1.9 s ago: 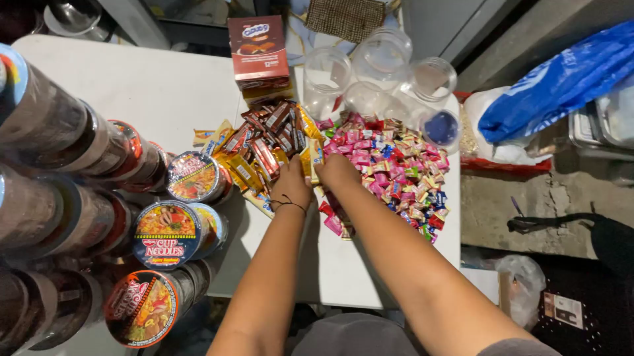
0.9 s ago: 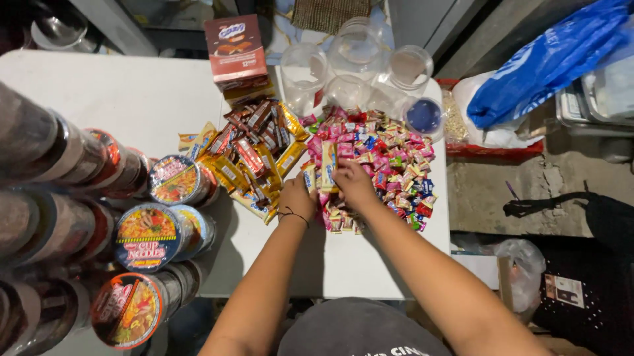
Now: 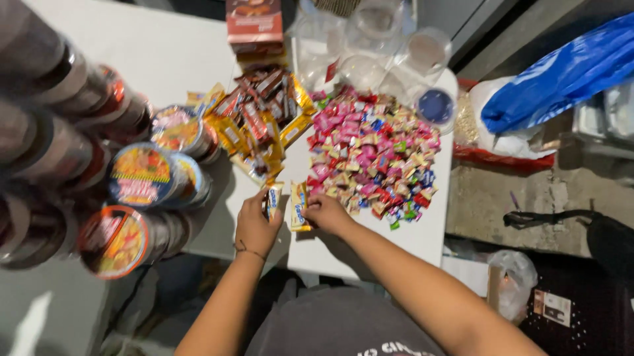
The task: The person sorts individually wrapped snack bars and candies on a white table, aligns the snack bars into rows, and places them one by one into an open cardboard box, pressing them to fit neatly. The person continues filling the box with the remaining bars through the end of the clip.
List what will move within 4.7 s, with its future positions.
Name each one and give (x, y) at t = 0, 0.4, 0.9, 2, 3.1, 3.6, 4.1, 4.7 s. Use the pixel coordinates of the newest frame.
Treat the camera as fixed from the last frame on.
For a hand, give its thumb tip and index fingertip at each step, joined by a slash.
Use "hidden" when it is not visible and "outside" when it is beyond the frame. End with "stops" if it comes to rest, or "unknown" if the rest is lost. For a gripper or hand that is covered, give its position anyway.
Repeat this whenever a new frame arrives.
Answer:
yellow snack bar: (272, 201) (215, 222) (197, 226) hidden hidden hidden hidden (215, 212)
yellow snack bar: (299, 206) (277, 215) (272, 216) hidden (274, 228) (274, 228) (274, 228) hidden
yellow snack bar: hidden (271, 144) (271, 144) (271, 144) (286, 136) (297, 166) (291, 184) (275, 192)
yellow snack bar: (295, 130) (295, 130) (295, 130) (295, 130) (300, 151) (324, 147) (323, 202) (296, 216)
left hand: (278, 212)/(266, 189) (262, 221)/(250, 200) (259, 223)/(250, 201) (292, 156)/(280, 131) (290, 153)/(281, 128) (284, 168)/(289, 151) (288, 186)/(287, 174) (269, 195)/(264, 183)
right hand: (301, 211)/(305, 205) (278, 221)/(282, 218) (274, 220)/(287, 216) (317, 156)/(317, 150) (315, 149)/(311, 144) (322, 165)/(329, 144) (324, 198)/(320, 195) (301, 218)/(305, 209)

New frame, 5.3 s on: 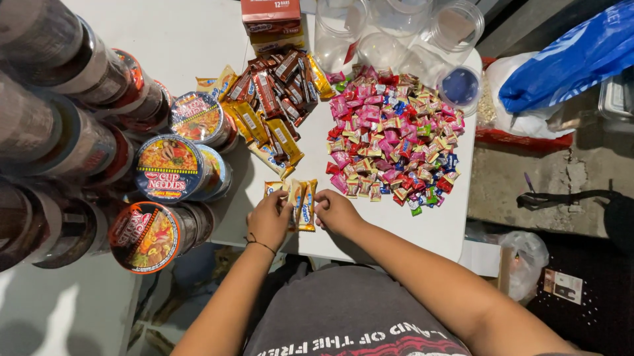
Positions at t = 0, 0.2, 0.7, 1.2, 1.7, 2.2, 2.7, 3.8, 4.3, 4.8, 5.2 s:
yellow snack bar: (284, 140) (284, 140) (284, 140) (284, 135) (318, 149) (341, 167) (341, 204) (325, 214) stops
yellow snack bar: (266, 158) (266, 158) (266, 158) (266, 158) (273, 151) (275, 149) (289, 184) (313, 208) (308, 211) stops
left hand: (291, 206)/(285, 196) (289, 209)/(281, 196) (284, 194)/(276, 178) (285, 167)/(265, 150) (283, 158)/(256, 141) (281, 156)/(259, 132) (290, 192)/(277, 167) (310, 222)/(308, 203) (298, 189)/(289, 172) (282, 139)/(269, 124) (281, 136)/(274, 125)
right hand: (315, 210)/(314, 202) (317, 211)/(314, 201) (312, 180)/(316, 177) (288, 158)/(295, 138) (325, 164)/(321, 147) (346, 175)/(339, 166) (343, 210)/(346, 202) (329, 215)/(331, 218) (324, 203)/(336, 204) (335, 100)/(334, 87) (335, 99)/(330, 95)

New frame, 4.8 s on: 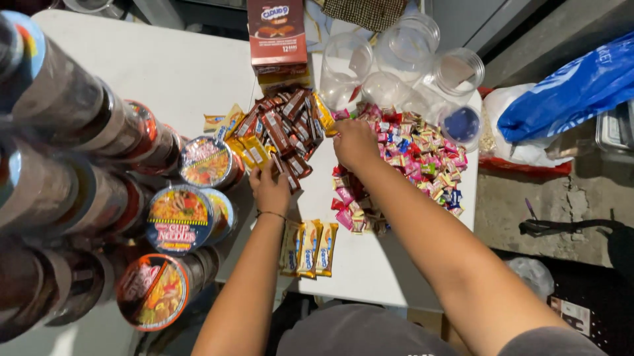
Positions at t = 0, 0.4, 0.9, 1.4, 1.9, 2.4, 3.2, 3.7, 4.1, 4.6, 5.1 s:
yellow snack bar: (324, 114) (328, 108) (328, 111) (333, 155) (335, 234) (327, 251) (326, 255) (317, 252) (311, 257) stops
yellow snack bar: (257, 151) (257, 151) (269, 155) (284, 178) (307, 234) (305, 249) (298, 255) (294, 255) (287, 254) stops
yellow snack bar: (242, 153) (242, 153) (242, 153) (242, 153) (242, 153) (242, 153) (242, 153) (242, 153) (242, 153) (252, 156) (261, 169)
left hand: (284, 175)/(270, 161) (282, 174)/(275, 162) (288, 179)/(279, 169) (287, 202)/(287, 194) (304, 257)/(302, 232) (303, 271)/(296, 246) (302, 271)/(288, 240) (300, 272)/(284, 239) (293, 247)/(281, 221) (276, 201)/(262, 184) (278, 198)/(276, 186)
right hand: (337, 139)/(336, 126) (336, 137)/(332, 132) (327, 144)/(332, 129) (340, 170)/(348, 154) (344, 251)/(339, 252) (332, 268)/(330, 270) (330, 263)/(336, 251) (322, 260)/(326, 248) (299, 209)/(302, 200) (264, 185)/(257, 176) (280, 182)/(277, 175)

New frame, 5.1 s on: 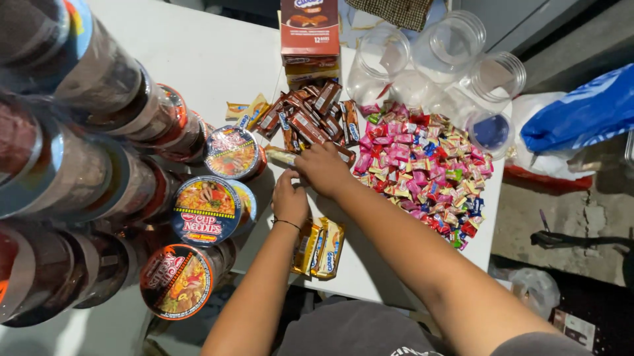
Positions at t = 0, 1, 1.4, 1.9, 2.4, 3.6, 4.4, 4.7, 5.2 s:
yellow snack bar: (282, 157) (332, 173) (334, 172) (344, 195) (361, 247) (346, 249) (346, 246) (345, 244) (336, 238)
yellow snack bar: hidden (294, 138) (297, 133) (310, 195) (324, 238) (334, 247) (329, 245) (321, 242) (321, 242)
left hand: (298, 188)/(297, 176) (299, 140)/(301, 151) (302, 142)/(306, 152) (320, 217)/(312, 209) (328, 262)/(316, 247) (337, 276)/(324, 254) (326, 262)/(315, 261) (319, 258)/(299, 233) (312, 259)/(286, 226)
right hand: (303, 172)/(300, 165) (345, 186)/(343, 176) (344, 189)/(341, 179) (351, 216)/(347, 208) (367, 264)/(364, 256) (352, 265)/(355, 245) (342, 251)/(353, 247) (339, 255)/(352, 244) (328, 251)/(343, 239)

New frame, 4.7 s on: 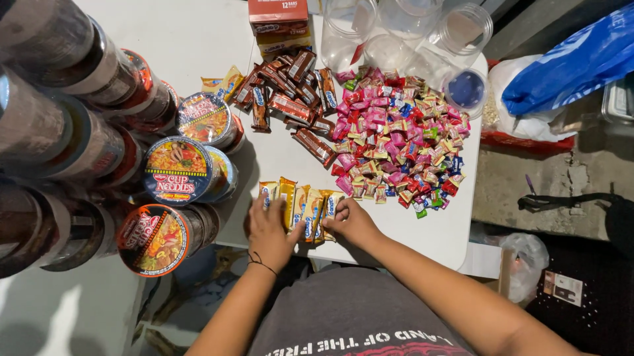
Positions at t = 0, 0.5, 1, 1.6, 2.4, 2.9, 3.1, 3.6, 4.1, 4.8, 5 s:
yellow snack bar: (331, 213) (322, 207) (316, 212) (316, 212) (316, 212) hidden hidden hidden hidden hidden hidden
yellow snack bar: (229, 84) (229, 84) (229, 84) (210, 92) (221, 61) (318, 161) (335, 178) (351, 206) (342, 214) (333, 212) (338, 195)
yellow snack bar: (210, 84) (210, 84) (210, 84) (210, 84) (216, 62) (309, 178) (321, 192) (322, 196) (310, 209) (313, 208) (324, 211)
left hand: (302, 223)/(279, 198) (295, 224)/(269, 196) (298, 212)/(288, 186) (301, 194)/(294, 184) (293, 173)/(288, 156) (305, 184)/(302, 168) (319, 201)/(321, 184) (323, 210)/(321, 201) (312, 221)/(299, 200) (309, 217)/(304, 200) (320, 220)/(316, 205)
right hand: (325, 222)/(338, 211) (313, 219)/(328, 207) (312, 162)/(322, 158) (223, 81)/(210, 68) (232, 81)/(228, 57) (316, 176)/(319, 171) (330, 193)/(334, 184) (354, 212)/(353, 204) (345, 222)/(350, 211) (337, 214)/(341, 214) (332, 216)/(327, 218)

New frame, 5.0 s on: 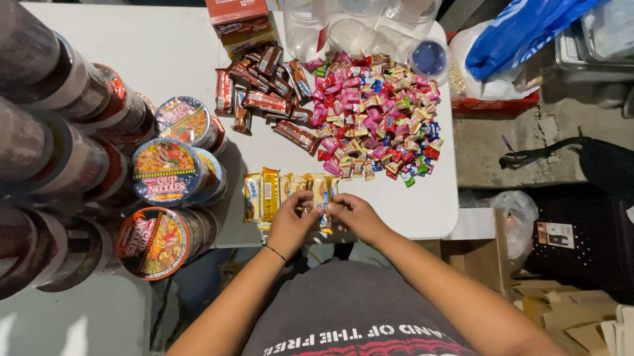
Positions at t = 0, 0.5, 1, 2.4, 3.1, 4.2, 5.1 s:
brown Cloud 9 box: (237, 13) (237, 13) (237, 13) (237, 13) outside (178, 34) (178, 34)
yellow Cloud 9 box: (248, 42) (248, 42) (248, 42) (248, 42) (248, 42) (236, 16) (244, 25)
yellow snack bar: (334, 186) (334, 186) (333, 192) (317, 203) stops
yellow snack bar: (323, 202) (322, 201) (321, 201) (308, 202) stops
left hand: (320, 211)/(314, 197) (305, 212)/(295, 189) (293, 215)/(265, 188) (294, 212)/(292, 191) (297, 221)/(302, 205) (293, 220)/(298, 207) (233, 58)/(219, 47)
right hand: (332, 206)/(327, 209) (324, 203)/(329, 204) (329, 202)/(338, 189) (237, 36)/(251, 16) (230, 37)/outside (221, 56)/(238, 12) (254, 44)/(262, 12)

